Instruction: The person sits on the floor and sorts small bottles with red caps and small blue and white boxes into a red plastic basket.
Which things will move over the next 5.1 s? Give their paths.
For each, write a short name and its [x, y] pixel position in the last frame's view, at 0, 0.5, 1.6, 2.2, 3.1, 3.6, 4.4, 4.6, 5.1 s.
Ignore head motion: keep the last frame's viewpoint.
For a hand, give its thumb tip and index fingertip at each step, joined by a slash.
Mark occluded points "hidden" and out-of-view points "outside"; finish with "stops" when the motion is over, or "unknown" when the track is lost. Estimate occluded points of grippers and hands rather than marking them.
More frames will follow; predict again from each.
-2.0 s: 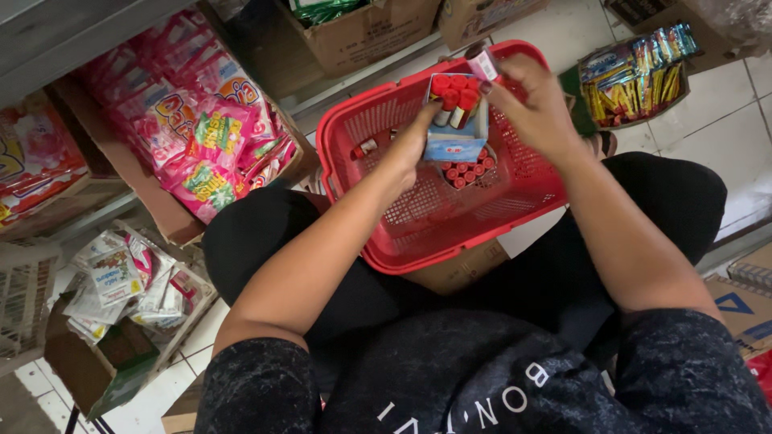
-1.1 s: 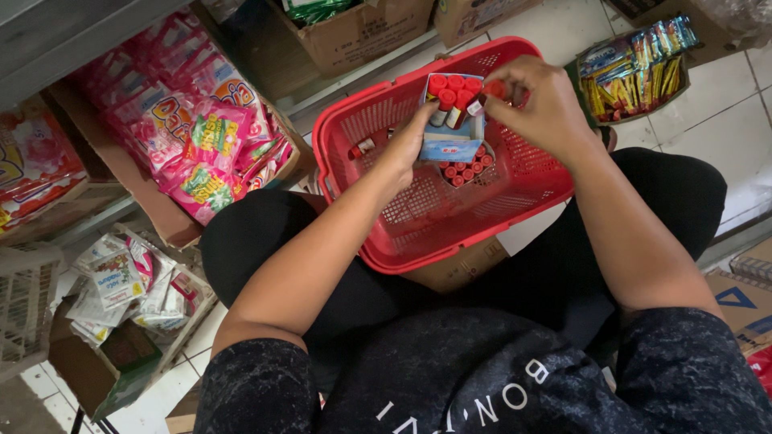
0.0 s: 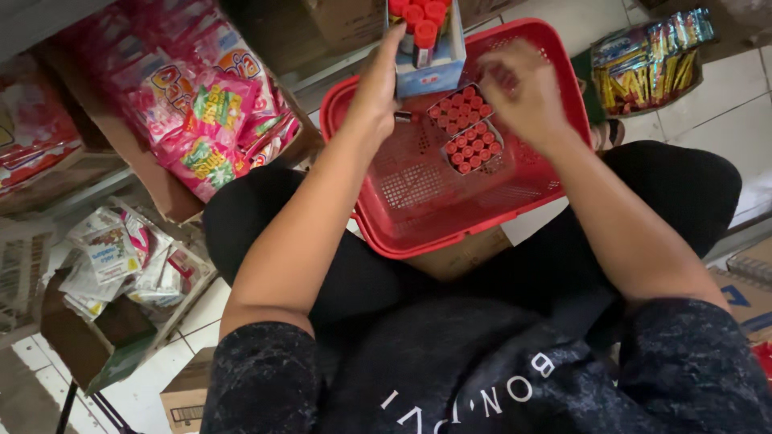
partly filled blue and white box: [426, 46] [405, 37] [380, 44] [420, 42] [485, 73] [496, 81] [490, 81] stops
small red-capped bottle: [425, 42] [431, 28] [429, 25] [444, 45] [460, 89] [470, 97] [470, 95] stops
small red-capped bottle: hidden hidden hidden [553, 61] [530, 74] [501, 107] [473, 113] stops
small red-capped bottle: [407, 117] hidden hidden [543, 88] hidden hidden [557, 62] [546, 53] [514, 86]
left hand: [400, 31]/[414, 35] [400, 20]/[412, 18] [396, 14]/[423, 10] [419, 28]/[444, 33] [442, 71]/[455, 78] [452, 83]/[461, 83] [446, 83]/[458, 89] stops
right hand: [486, 85]/[483, 67] [401, 137]/[400, 120] [374, 155]/[370, 153] [559, 48]/[550, 41] [518, 108]/[524, 39] [509, 118]/[504, 95] [560, 67]/[549, 22] [542, 83]/[544, 24] [516, 106]/[503, 81]

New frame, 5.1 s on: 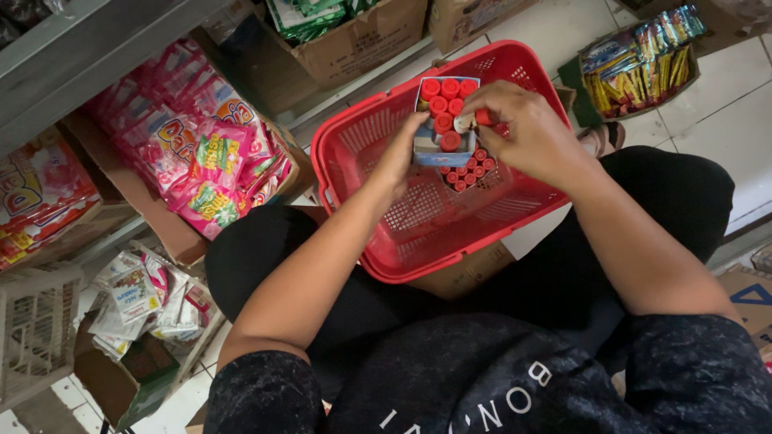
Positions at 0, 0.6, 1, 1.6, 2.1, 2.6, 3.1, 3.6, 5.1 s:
partly filled blue and white box: [445, 121] [448, 122] [439, 108] [429, 101] [406, 159] [404, 178] [408, 166] [416, 174] [416, 174]
small red-capped bottle: [443, 123] [449, 125] [439, 112] [429, 106] hidden hidden hidden hidden hidden
small red-capped bottle: [449, 141] [459, 144] [448, 131] [441, 121] hidden hidden hidden hidden hidden
small red-capped bottle: [473, 121] [468, 126] [461, 112] [455, 105] hidden hidden hidden hidden hidden
left hand: [421, 114]/[437, 119] [423, 118]/[434, 122] [412, 107]/[423, 109] [405, 97]/[411, 92] [388, 79]/[377, 63] [399, 79]/[394, 66] [402, 80]/[402, 69] [405, 82]/[408, 71] [428, 95]/[426, 85]
right hand: [485, 134]/[468, 112] [480, 131]/[469, 100] [475, 105]/[481, 65] [464, 107]/[450, 90] [430, 161]/[424, 137] [422, 183]/[417, 163] [424, 166]/[418, 150] [475, 117]/[473, 110] [465, 147]/[461, 118]

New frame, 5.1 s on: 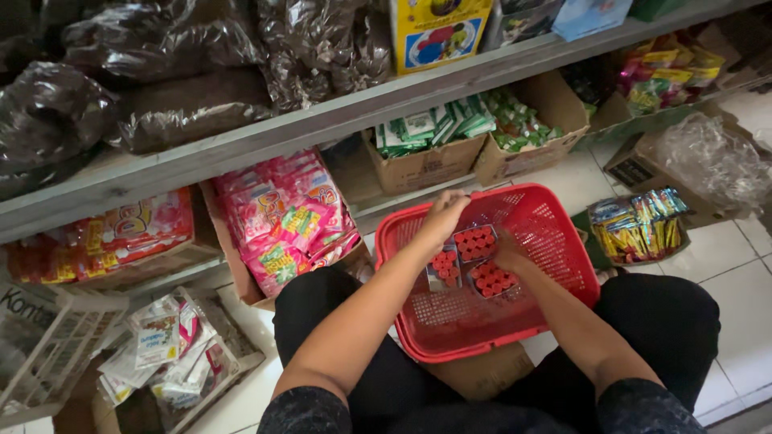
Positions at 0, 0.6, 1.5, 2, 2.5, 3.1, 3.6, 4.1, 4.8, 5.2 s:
full blue and white eagle box of bottles: hidden hidden hidden hidden [585, 20] [475, 183] [470, 177] [473, 171] [491, 188] [495, 191]
full blue and white eagle box of bottles: hidden outside outside outside hidden hidden hidden [631, 47] [611, 181] [586, 203]
left hand: [466, 199]/[464, 194] [458, 231]/[439, 205] [474, 185]/[444, 140] [474, 175]/[441, 129] [493, 196]/[444, 130] [471, 197]/[450, 153] [471, 193]/[439, 151] [474, 187]/[442, 147] [491, 203]/[463, 160] [495, 209]/[467, 165]
right hand: [486, 251]/[484, 228] [496, 280]/[494, 277] [568, 111]/[619, 42] unknown

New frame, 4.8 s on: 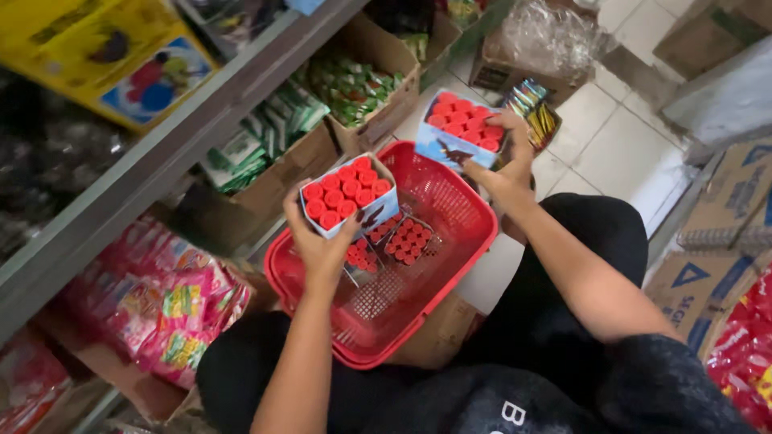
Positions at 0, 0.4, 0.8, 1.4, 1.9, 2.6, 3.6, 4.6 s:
full blue and white eagle box of bottles: [350, 199] [355, 199] [333, 199] [294, 193] [275, 195] [282, 197] [284, 198] [288, 191]
full blue and white eagle box of bottles: [462, 131] [458, 147] [472, 139] [382, 218] [325, 277] [319, 297] hidden hidden
left hand: [358, 215]/[306, 183] [365, 219]/[314, 185] [333, 210]/[285, 190] [296, 200]/[244, 188] [273, 194]/[217, 188] [279, 196]/[231, 187] [282, 196]/[238, 189] [291, 192]/[247, 184]
right hand: [465, 162]/[489, 120] [461, 187]/[477, 145] [479, 175]/[499, 138] [413, 232]/[411, 199] [331, 278]/[344, 262] [343, 315]/[345, 271] [337, 302]/[312, 290] [374, 246]/[364, 224]

